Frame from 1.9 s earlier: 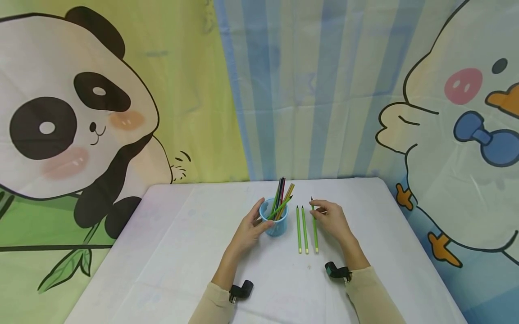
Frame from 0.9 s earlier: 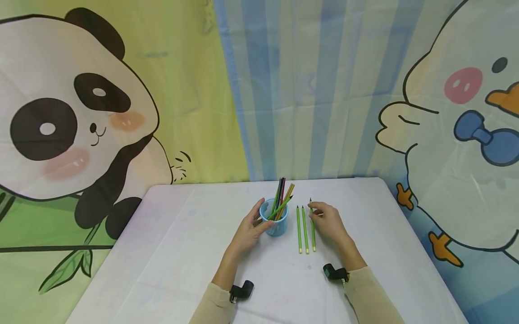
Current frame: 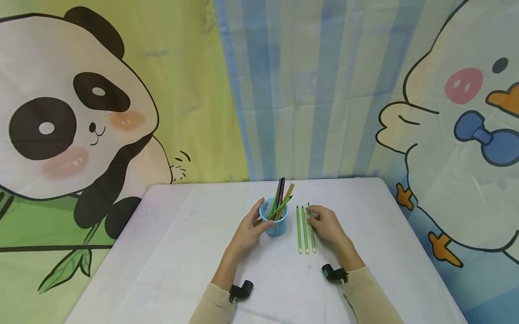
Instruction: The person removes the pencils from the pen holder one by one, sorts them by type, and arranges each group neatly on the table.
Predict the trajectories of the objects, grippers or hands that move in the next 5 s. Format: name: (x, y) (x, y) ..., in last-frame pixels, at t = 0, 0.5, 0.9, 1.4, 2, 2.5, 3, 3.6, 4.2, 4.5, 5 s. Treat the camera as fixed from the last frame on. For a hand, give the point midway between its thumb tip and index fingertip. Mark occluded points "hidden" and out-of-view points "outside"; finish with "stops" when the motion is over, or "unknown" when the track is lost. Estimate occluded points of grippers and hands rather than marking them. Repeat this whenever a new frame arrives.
right hand: (306, 214) (306, 215) (304, 216) (304, 216) (304, 217) (305, 216) (304, 205) (305, 195) (302, 191) (298, 193) (292, 195)

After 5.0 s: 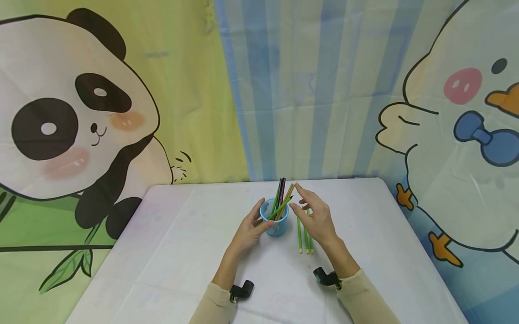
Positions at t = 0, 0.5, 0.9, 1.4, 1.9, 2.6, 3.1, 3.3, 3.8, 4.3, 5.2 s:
green pencil: (280, 208) (280, 208) (280, 208) (280, 208) (281, 210) (286, 208) (291, 204) (294, 202) (303, 199) (309, 200) (312, 200)
right hand: (292, 195) (289, 198) (287, 200) (283, 203) (285, 202) (288, 200) (295, 195) (299, 194) (309, 192) stops

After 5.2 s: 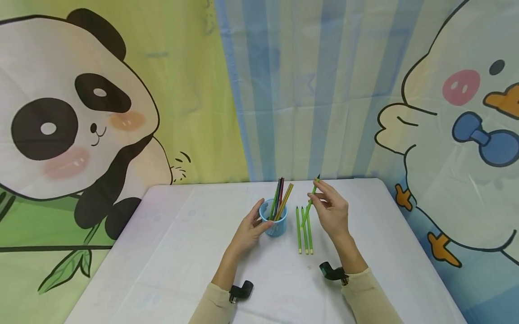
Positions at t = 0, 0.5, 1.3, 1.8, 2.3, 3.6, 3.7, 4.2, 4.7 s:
green pencil: (311, 201) (312, 206) (316, 217) (316, 222) (315, 226) (314, 229) stops
right hand: (310, 190) (313, 192) (311, 202) (312, 207) (310, 212) (309, 217) stops

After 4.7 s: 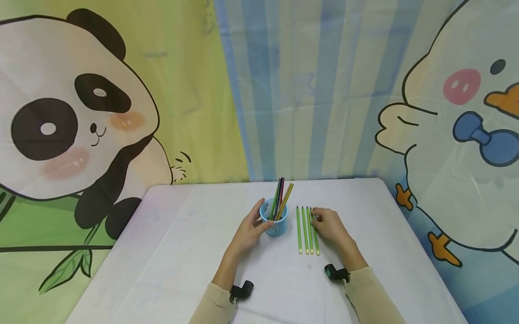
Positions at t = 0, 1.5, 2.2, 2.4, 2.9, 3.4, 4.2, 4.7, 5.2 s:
right hand: (310, 218) (285, 198) (270, 202) (269, 202) (271, 200) (274, 198) (269, 194) stops

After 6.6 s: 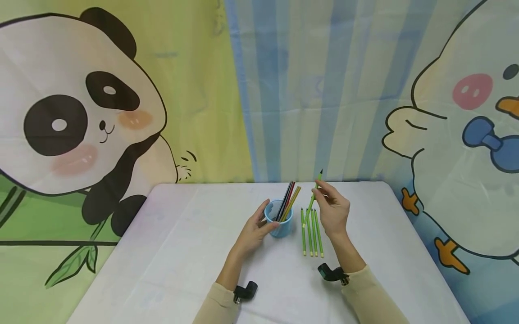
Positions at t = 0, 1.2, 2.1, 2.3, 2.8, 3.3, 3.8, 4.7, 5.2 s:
green pencil: (313, 197) (327, 229) (326, 232) (325, 233) (329, 229) stops
right hand: (313, 187) (320, 218) (319, 219) (319, 220) (311, 211) (287, 214) (284, 214) (279, 215) (280, 215)

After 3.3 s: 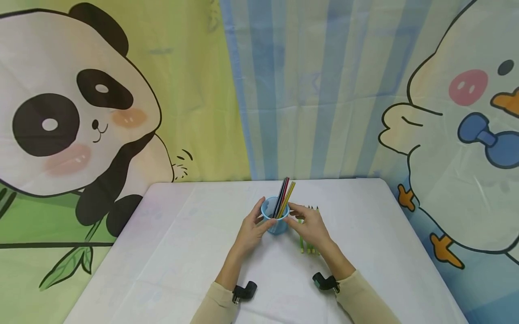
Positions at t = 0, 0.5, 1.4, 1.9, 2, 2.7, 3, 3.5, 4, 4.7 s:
left hand: (268, 209) (266, 206) (265, 206) (265, 206) (265, 206) (263, 202) (263, 195) (272, 188) (278, 189) (276, 190)

